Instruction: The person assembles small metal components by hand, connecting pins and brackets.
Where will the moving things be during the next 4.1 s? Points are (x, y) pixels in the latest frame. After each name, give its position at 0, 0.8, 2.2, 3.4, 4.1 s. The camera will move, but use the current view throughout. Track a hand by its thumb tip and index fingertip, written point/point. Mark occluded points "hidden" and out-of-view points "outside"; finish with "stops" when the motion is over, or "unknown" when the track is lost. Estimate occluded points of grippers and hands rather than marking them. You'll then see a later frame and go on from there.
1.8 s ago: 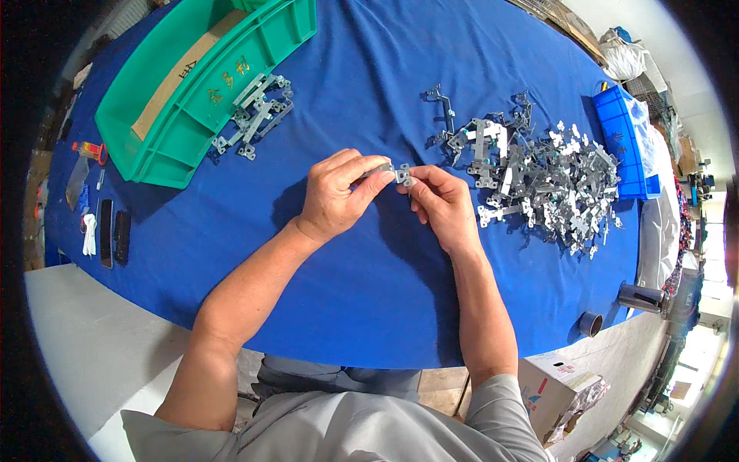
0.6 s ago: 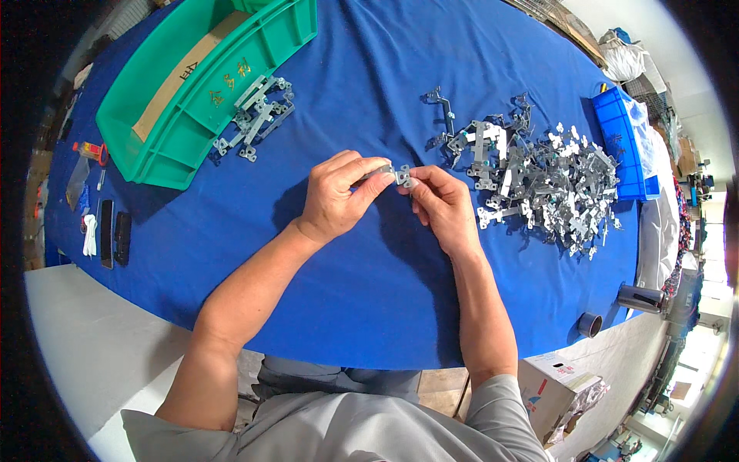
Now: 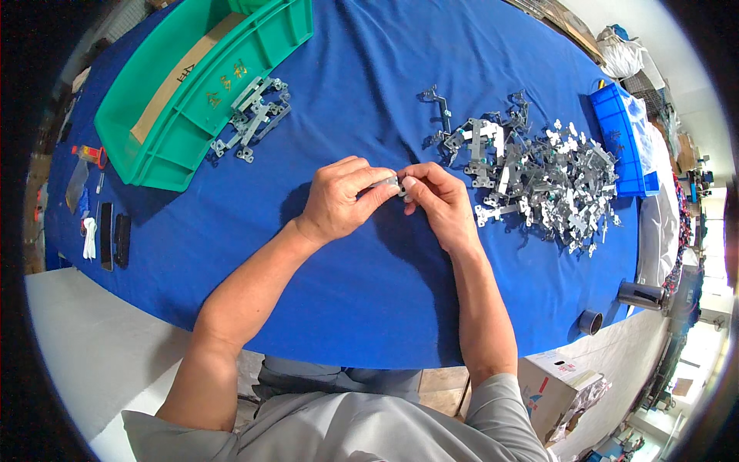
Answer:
left hand: (393, 187)/(390, 173) (384, 173)/(381, 160) (388, 178)/(383, 168) (384, 173)/(379, 163) (389, 177)/(386, 169)

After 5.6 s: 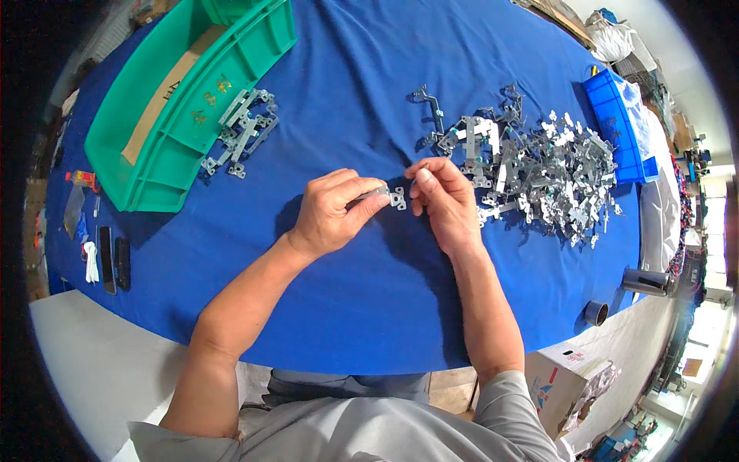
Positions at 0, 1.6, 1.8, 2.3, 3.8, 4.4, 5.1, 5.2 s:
silver metal bracket: (380, 193) (366, 172) (368, 175) (371, 182) (367, 174) (372, 182) (366, 174) (368, 174)
left hand: (384, 198)/(379, 188) (368, 176)/(368, 167) (373, 181)/(370, 170) (378, 186)/(375, 173) (372, 180)/(369, 169) (379, 187)/(376, 175) (371, 179)/(368, 168) (372, 180)/(369, 169)
right hand: (417, 171)/(408, 173) (394, 188)/(390, 188) (394, 190)/(393, 188) (411, 175)/(406, 174) (393, 188)/(391, 184) (391, 190)/(393, 179) (393, 189)/(392, 187) (394, 189)/(393, 186)

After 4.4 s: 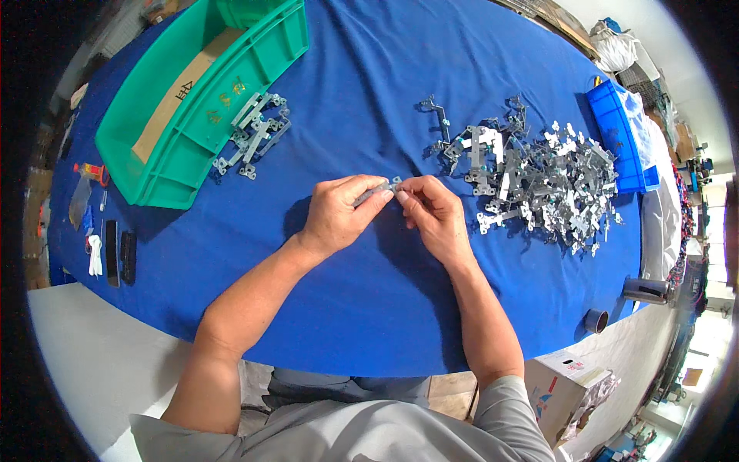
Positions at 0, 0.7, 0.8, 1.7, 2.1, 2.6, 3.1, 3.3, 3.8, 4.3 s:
left hand: (387, 192)/(385, 181) (379, 184)/(377, 173) (381, 186)/(378, 175) (384, 186)/(381, 176) (380, 180)/(376, 172) (382, 184)/(380, 177) (378, 188)/(377, 178) stops
right hand: (399, 196)/(400, 185) (400, 194)/(399, 193) (401, 194)/(400, 192) (419, 183)/(412, 182) (401, 198)/(399, 189) (405, 196)/(404, 187) (401, 197)/(401, 172) stops

